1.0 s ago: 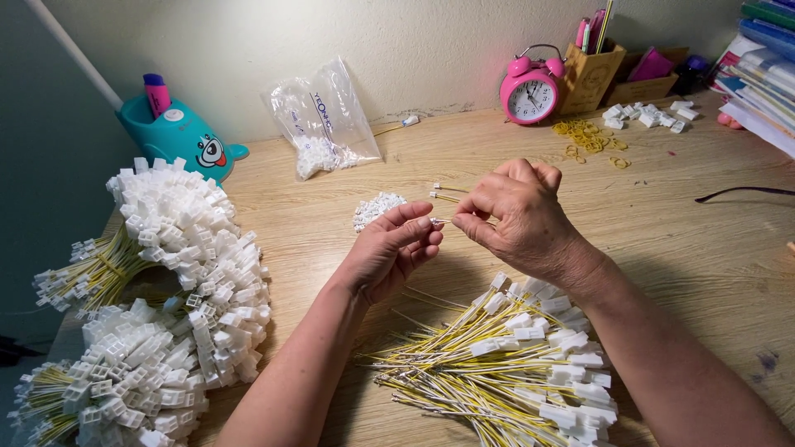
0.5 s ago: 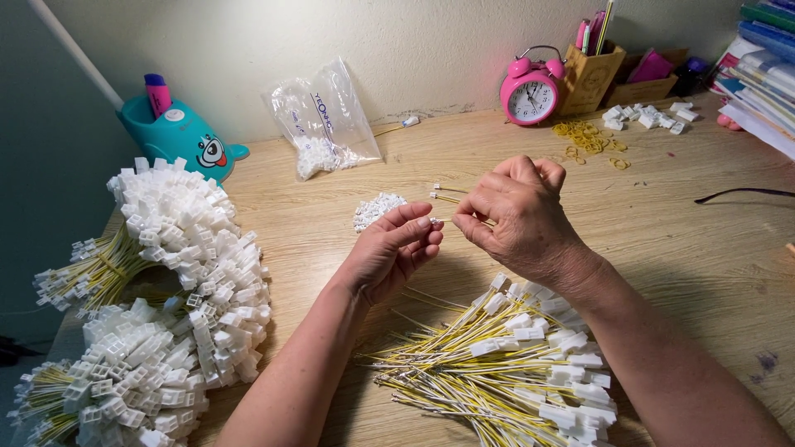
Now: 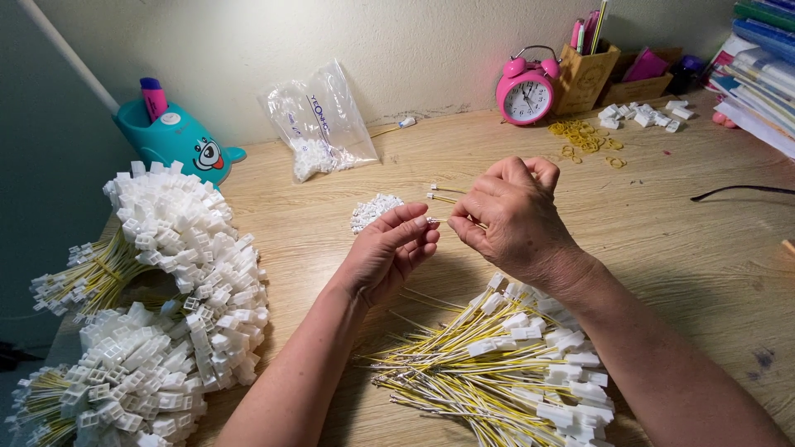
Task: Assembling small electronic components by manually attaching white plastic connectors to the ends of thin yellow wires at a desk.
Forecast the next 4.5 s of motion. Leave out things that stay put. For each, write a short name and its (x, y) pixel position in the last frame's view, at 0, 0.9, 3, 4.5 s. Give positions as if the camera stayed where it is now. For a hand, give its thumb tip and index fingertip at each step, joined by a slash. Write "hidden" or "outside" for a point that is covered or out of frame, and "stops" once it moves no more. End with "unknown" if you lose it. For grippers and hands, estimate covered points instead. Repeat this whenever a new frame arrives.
yellow wire pair with white plug: (472, 222) (465, 222) (454, 272) (474, 238)
small white connector: (430, 221) (434, 219) (352, 280) hidden
left hand: (424, 219)/(426, 209) (428, 219)/(429, 207) (416, 416)/(457, 347) (427, 253)/(429, 255)
right hand: (454, 214)/(470, 223) (449, 216)/(460, 222) (498, 249)/(484, 242) (449, 239)/(446, 240)

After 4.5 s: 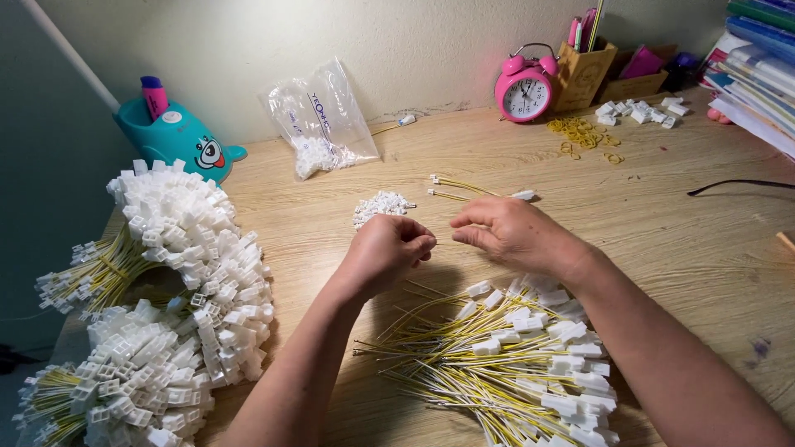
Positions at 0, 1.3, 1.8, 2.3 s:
yellow wire pair with white plug: (478, 231) (467, 231) (464, 221) (466, 222)
left hand: (431, 246)/(433, 248) (406, 231)/(407, 231) (427, 217)/(422, 207) (425, 217)/(425, 206)

